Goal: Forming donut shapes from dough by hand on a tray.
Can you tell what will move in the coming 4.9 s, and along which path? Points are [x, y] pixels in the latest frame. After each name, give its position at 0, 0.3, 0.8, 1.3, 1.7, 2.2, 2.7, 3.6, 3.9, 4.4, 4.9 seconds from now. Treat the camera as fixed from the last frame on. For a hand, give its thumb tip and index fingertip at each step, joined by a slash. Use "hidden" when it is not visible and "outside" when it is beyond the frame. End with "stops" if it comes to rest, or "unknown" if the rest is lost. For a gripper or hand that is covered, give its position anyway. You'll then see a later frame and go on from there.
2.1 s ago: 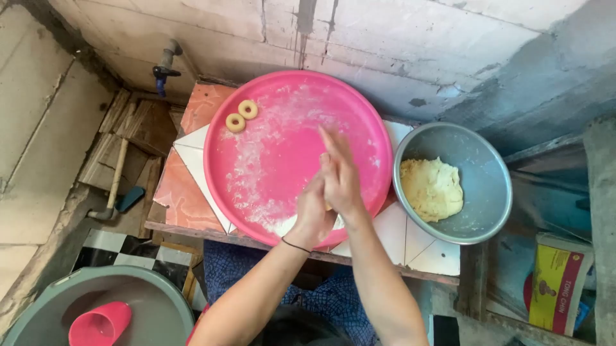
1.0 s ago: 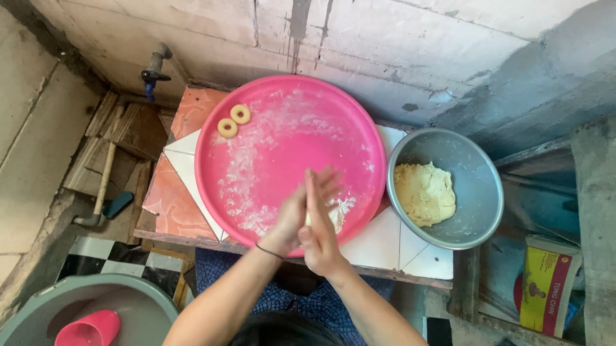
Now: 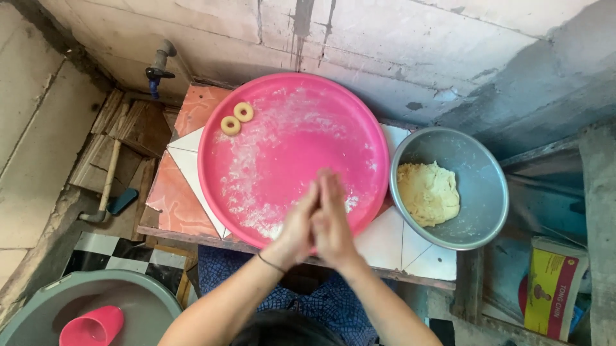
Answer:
small piece of pale yellow dough: [320, 222] [316, 226] [309, 234] [321, 228] [320, 221] [327, 222] [309, 215] [314, 215] [317, 202] [310, 202] [303, 201]
left hand: [313, 188]/[328, 184] [313, 192]/[333, 183] [313, 191]/[340, 183] [315, 212]/[336, 205] [337, 214]/[353, 188] [325, 203]/[339, 194] [301, 164]/[327, 156] [303, 178]/[321, 173] [319, 180]/[332, 180] [301, 162]/[318, 157] [302, 172]/[319, 166]
right hand: [313, 213]/[319, 173] [313, 208]/[326, 174] [294, 245]/[307, 188] [330, 203]/[332, 160] [313, 233]/[321, 171] [331, 201]/[329, 158] [301, 227]/[310, 172] [318, 209]/[324, 159] [318, 186]/[325, 147] [310, 185]/[310, 157] [293, 200]/[294, 158]

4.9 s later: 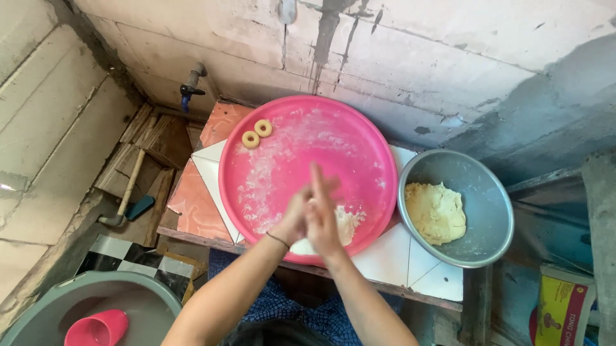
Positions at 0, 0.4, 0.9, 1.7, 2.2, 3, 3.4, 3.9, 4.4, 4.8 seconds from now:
small piece of pale yellow dough: [313, 206] [308, 204] [309, 211] [311, 222] [329, 215] [316, 212] [336, 212] [321, 212] [338, 220] [322, 215]
left hand: [314, 179]/[330, 178] [302, 165]/[320, 157] [331, 189]/[340, 182] [303, 171]/[326, 163] [328, 190]/[346, 197] [310, 173]/[325, 162] [338, 183]/[344, 186] [316, 178]/[326, 173] [335, 199]/[344, 190] [333, 197]/[340, 174]
right hand: [306, 202]/[309, 165] [305, 208]/[306, 172] [332, 193]/[335, 154] [302, 225]/[305, 184] [342, 203]/[341, 158] [316, 212]/[318, 175] [358, 192]/[349, 154] [328, 218]/[327, 172] [355, 203]/[356, 164] [312, 220]/[325, 174]

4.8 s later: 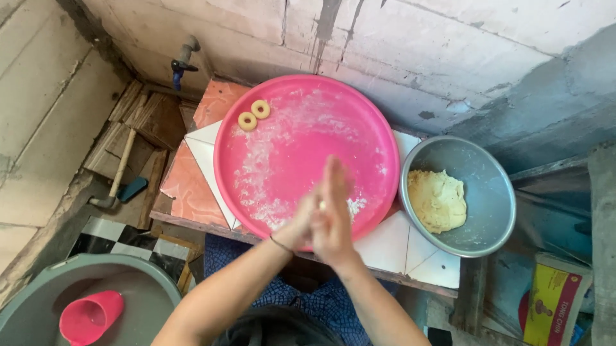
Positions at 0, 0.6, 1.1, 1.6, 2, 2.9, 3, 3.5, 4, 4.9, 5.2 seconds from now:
small piece of pale yellow dough: [321, 205] [323, 213] [325, 220] [322, 213] [320, 208] [307, 216] [308, 215] [312, 211] [320, 211] [334, 209] [337, 206]
left hand: [334, 186]/[340, 162] [297, 188]/[341, 171] [320, 185]/[347, 167] [293, 171]/[334, 164] [304, 165]/[335, 161] [304, 175]/[334, 159] [307, 176]/[339, 177] [309, 155]/[341, 153] [319, 177]/[337, 168] [325, 181]/[344, 180] [335, 178]/[346, 183]
right hand: [312, 209]/[326, 162] [288, 234]/[305, 177] [301, 223]/[314, 171] [276, 250]/[287, 194] [304, 213]/[312, 168] [296, 228]/[302, 176] [313, 208]/[320, 167] [302, 227]/[307, 171] [316, 195]/[327, 152] [352, 182]/[349, 146] [360, 185]/[351, 144]

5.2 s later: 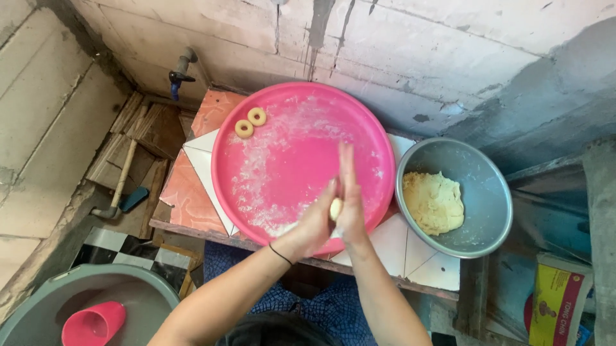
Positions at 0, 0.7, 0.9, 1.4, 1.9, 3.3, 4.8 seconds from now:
left hand: [333, 181]/[345, 186] [330, 185]/[349, 189] [310, 170]/[329, 160] [308, 182]/[336, 171] [325, 197]/[349, 193] [302, 175]/[328, 166] [323, 188]/[338, 171]
right hand: [357, 187]/[348, 147] [337, 197]/[339, 151] [317, 207]/[322, 168] [296, 217]/[303, 181] [318, 196]/[318, 162] [285, 243]/[293, 198] [288, 234]/[301, 180]

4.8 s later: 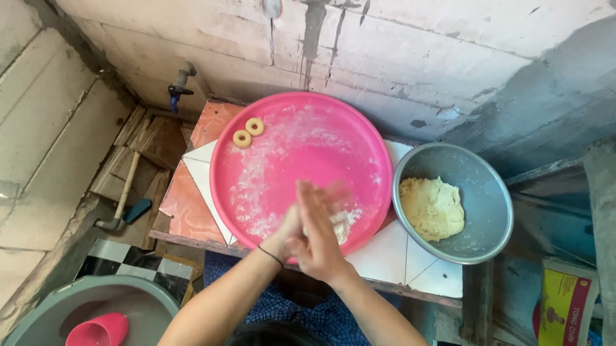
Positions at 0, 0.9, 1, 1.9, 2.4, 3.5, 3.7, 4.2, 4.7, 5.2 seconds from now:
small piece of pale yellow dough: hidden [305, 232] [304, 243] [311, 199] [314, 181] [314, 181] [314, 181] [309, 185] [313, 185] [313, 189]
left hand: [318, 194]/[334, 178] [317, 198]/[336, 188] [288, 176]/[318, 168] [326, 184]/[325, 171] [293, 174]/[294, 163] stops
right hand: [283, 241]/[296, 187] [285, 230]/[297, 185] [281, 238]/[286, 197] [356, 227]/[353, 209] [340, 195]/[343, 212] [322, 133]/[329, 150] [316, 147]/[323, 158] [306, 167]/[312, 175] [311, 164]/[317, 174] [315, 190]/[324, 183]

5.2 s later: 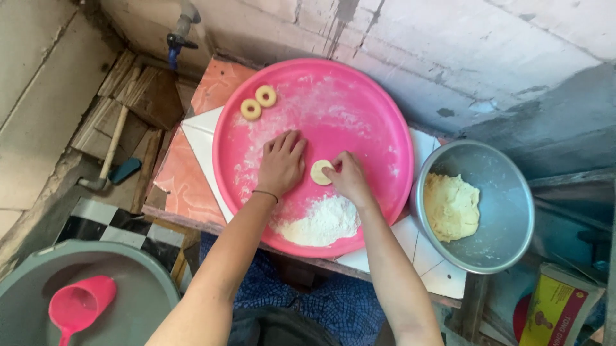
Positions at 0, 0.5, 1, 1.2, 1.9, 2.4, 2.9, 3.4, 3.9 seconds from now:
small piece of pale yellow dough: [322, 172] [330, 159] [322, 157] [329, 157] [340, 154] [339, 168] [332, 186] [335, 188] [337, 190]
left hand: [302, 158]/[305, 142] [302, 158]/[305, 143] [302, 157]/[306, 141] [303, 157]/[306, 142] [304, 156]/[307, 141] [314, 138]/[338, 140] [327, 153]/[338, 170] [325, 157]/[346, 168] [322, 160]/[357, 161]
right hand: [325, 174]/[335, 167] [344, 153]/[342, 140] [314, 169]/[323, 144] [330, 157]/[338, 140] [333, 158]/[336, 153] [334, 171]/[338, 164] [360, 197]/[363, 183] [347, 199]/[346, 191] [350, 200]/[346, 189]

